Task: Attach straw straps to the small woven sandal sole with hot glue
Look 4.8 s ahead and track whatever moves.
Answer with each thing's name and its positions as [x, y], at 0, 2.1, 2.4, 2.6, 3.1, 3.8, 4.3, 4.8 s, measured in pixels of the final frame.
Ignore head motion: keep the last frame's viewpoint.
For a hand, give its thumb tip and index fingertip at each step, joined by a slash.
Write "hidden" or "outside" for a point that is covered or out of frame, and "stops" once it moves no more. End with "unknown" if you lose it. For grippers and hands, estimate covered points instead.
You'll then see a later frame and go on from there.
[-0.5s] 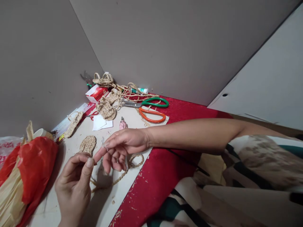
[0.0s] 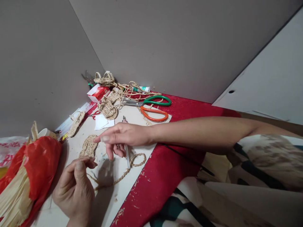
plain woven straw sole: [89, 148] [88, 145] [71, 151] [78, 171] [116, 175] [90, 153] [97, 150] [87, 152]
left hand: [84, 163]/[87, 162] [95, 148]/[75, 139] [64, 148]/[72, 139] [55, 175]/[77, 148] [109, 166]/[115, 155] [93, 145]/[91, 139] [103, 147]/[101, 145] [91, 145]/[89, 138]
right hand: [101, 140]/[92, 144] [101, 142]/[88, 125] [100, 134]/[89, 120] [96, 137]/[84, 127] unknown

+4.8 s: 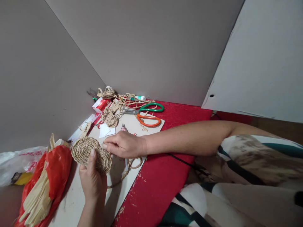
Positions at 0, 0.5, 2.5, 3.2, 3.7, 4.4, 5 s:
plain woven straw sole: [91, 155] [94, 157] [100, 154] [106, 150] [98, 154] [103, 164] [105, 163]
left hand: [94, 150]/[94, 145] [100, 152]/[98, 150] [106, 152]/[106, 152] [91, 149]/[104, 148] [93, 151]/[93, 146] unknown
right hand: [103, 150]/[113, 153] [108, 158]/[112, 155] [112, 159]/[119, 162] [108, 137]/[104, 132] [105, 147]/[107, 142] [110, 162]/[115, 160] [112, 162]/[117, 162]

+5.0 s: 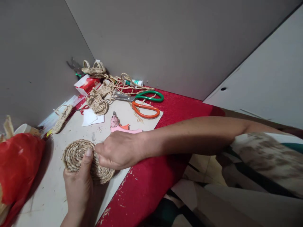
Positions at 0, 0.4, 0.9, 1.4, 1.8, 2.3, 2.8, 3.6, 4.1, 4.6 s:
plain woven straw sole: [88, 161] [86, 160] [89, 166] [93, 165] [84, 159] [88, 160] [90, 166] [96, 166] [73, 156] [87, 142]
right hand: [97, 160]/[103, 158] [96, 154]/[101, 153] [95, 163]/[100, 156] [96, 165]/[105, 162] [97, 154]/[105, 154] [97, 155]/[104, 155] [99, 163]/[106, 158] [101, 171]/[109, 165] [86, 177]/[98, 160] [94, 138]/[97, 136]

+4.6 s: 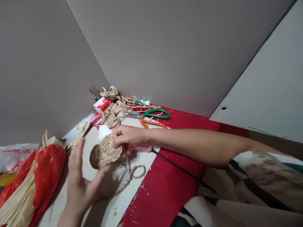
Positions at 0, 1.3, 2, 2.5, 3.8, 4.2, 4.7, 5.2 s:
plain woven straw sole: [106, 152] [80, 163] [113, 169] [102, 164] [104, 164] [101, 164] [103, 154] [98, 154]
left hand: [103, 165]/[82, 143] [65, 168]/[87, 150] [96, 167]/[112, 156] [89, 166]/[103, 151] [95, 155]/[94, 154] [91, 156]/[92, 153] [98, 155]/[101, 152] [100, 157]/[95, 152]
right hand: [111, 149]/[114, 147] [104, 141]/[113, 149] [102, 154]/[104, 157] [104, 138]/[107, 148] [106, 170]/[117, 164] [108, 176]/[119, 171] [114, 157]/[124, 154] [103, 163]/[118, 159]

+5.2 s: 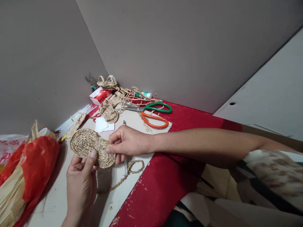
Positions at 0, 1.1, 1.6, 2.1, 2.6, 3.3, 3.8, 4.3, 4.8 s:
plain woven straw sole: [93, 148] [97, 149] [97, 154] [95, 154] [76, 150] [79, 151] [83, 150] [82, 151] [84, 153]
woven sandal with red beads: [109, 112] [109, 112] [109, 112] [109, 112] [109, 112] [109, 112] [109, 112] [106, 114] [89, 130]
left hand: [96, 152]/[90, 146] [99, 149]/[101, 153] [108, 151]/[100, 141] [94, 159]/[82, 139] [65, 147]/[75, 139] [68, 148]/[79, 138] [74, 147]/[83, 138] [77, 148]/[85, 140] [72, 149]/[68, 147]
right hand: [99, 159]/[115, 154] [104, 166]/[107, 146] [106, 172]/[106, 147] [102, 182]/[102, 153] [102, 180]/[98, 160] [106, 176]/[100, 164] [106, 130]/[102, 125] [106, 118]/[111, 120] [108, 148]/[111, 144]

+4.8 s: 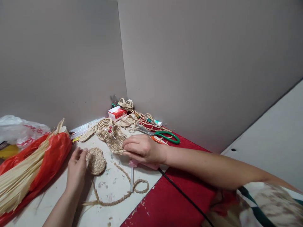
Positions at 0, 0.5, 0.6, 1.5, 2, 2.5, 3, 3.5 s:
woven sandal with red beads: [112, 136] [104, 149] [105, 150] [116, 156] [117, 151] [122, 130] stops
left hand: [88, 149]/[84, 146] [98, 150]/[101, 146] [102, 151]/[103, 146] [112, 158]/[110, 146] [109, 153]/[106, 146] [105, 153]/[104, 155] [117, 164]/[117, 159] [116, 170]/[117, 162]
right hand: [125, 155]/[126, 153] [117, 170]/[118, 164] [118, 173]/[114, 161] [120, 149]/[121, 148] [121, 144]/[123, 143] [128, 128]/[125, 121] [124, 172]/[115, 164] [126, 181]/[120, 169]

